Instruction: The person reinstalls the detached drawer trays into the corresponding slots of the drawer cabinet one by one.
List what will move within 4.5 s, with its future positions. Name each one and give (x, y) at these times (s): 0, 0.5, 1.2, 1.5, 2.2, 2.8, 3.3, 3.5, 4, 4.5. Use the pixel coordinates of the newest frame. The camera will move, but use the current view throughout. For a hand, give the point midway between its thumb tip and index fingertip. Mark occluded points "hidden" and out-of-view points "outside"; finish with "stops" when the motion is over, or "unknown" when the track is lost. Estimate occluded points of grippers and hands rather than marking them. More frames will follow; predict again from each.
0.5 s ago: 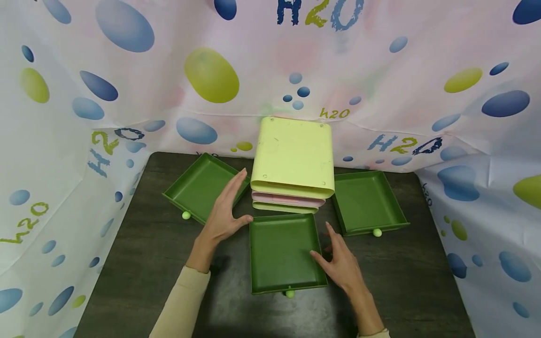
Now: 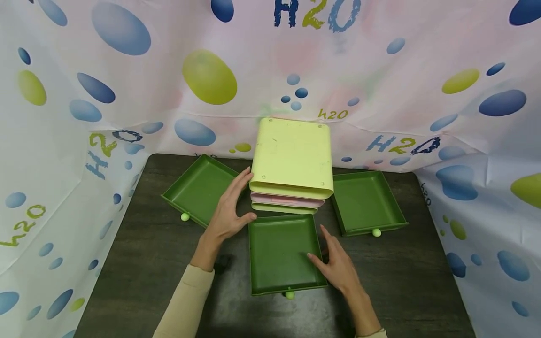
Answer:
left hand: (253, 194) (253, 185) (254, 174) (256, 171) stops
right hand: (314, 241) (312, 242) (315, 240) (316, 241) (319, 241) (319, 243) (321, 245) (321, 245) (325, 242) (326, 244)

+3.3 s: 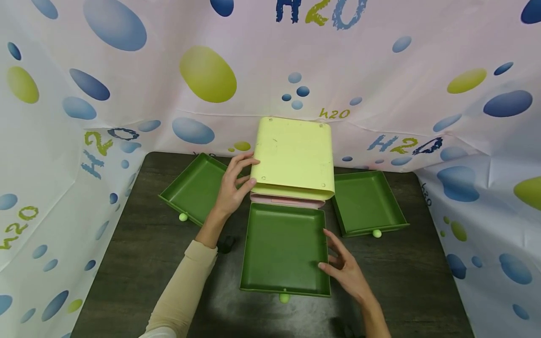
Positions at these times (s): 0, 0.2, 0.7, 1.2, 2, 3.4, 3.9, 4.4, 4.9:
green drawer tray with round knob: (287, 249) (287, 248) (288, 246) (288, 245) (289, 240) (288, 232) (288, 230) stops
right hand: (321, 246) (321, 247) (326, 245) (326, 246) (328, 240) (329, 235) (329, 234) stops

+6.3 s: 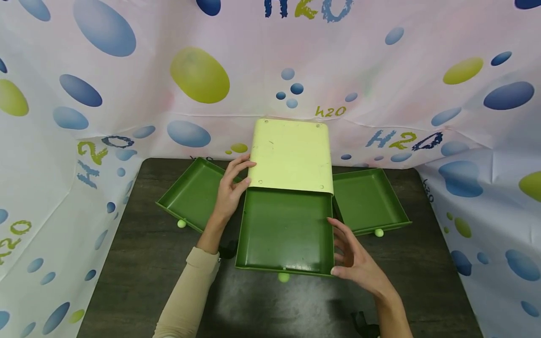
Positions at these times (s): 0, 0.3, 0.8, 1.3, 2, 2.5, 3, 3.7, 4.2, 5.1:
green drawer tray with round knob: (287, 230) (287, 230) (287, 228) (288, 227) (289, 224) (288, 222) (288, 222) (289, 220) (289, 217) (289, 215)
right hand: (329, 242) (328, 244) (328, 243) (329, 242) (330, 240) (330, 237) (330, 238) (330, 236) (330, 233) (329, 228)

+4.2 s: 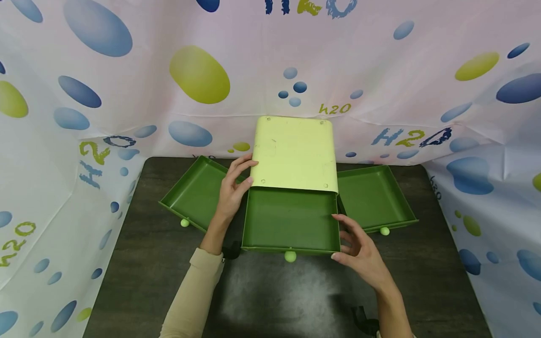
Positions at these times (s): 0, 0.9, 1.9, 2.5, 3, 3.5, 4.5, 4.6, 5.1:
green drawer tray with round knob: (292, 218) (292, 215) (293, 214) (294, 213) (292, 211) (294, 210) (293, 204) stops
right hand: (334, 234) (333, 229) (330, 224) (331, 222) (329, 222) (331, 225) (332, 220) (332, 218) (331, 214)

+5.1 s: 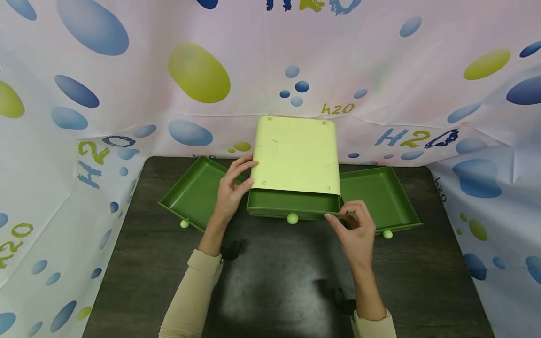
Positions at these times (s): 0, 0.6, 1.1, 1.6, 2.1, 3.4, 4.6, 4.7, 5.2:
right hand: (333, 217) (333, 209) (335, 199) (337, 191) (335, 189) (361, 193) (407, 204) (409, 203) (412, 201)

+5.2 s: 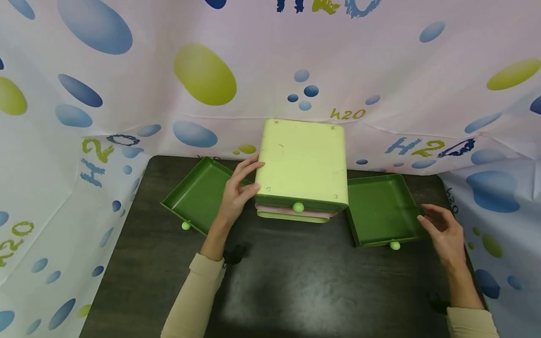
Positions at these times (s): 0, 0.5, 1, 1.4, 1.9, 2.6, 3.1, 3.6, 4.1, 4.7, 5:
green drawer tray with round knob: (384, 209) (384, 209) (384, 209) (384, 209) (384, 209) (382, 210) (385, 212) (386, 215) (390, 217) (390, 227) (393, 230)
right hand: (423, 211) (420, 212) (418, 213) (413, 213) (412, 214) (414, 213) (419, 215) (420, 223) (425, 227) (427, 240) (428, 243)

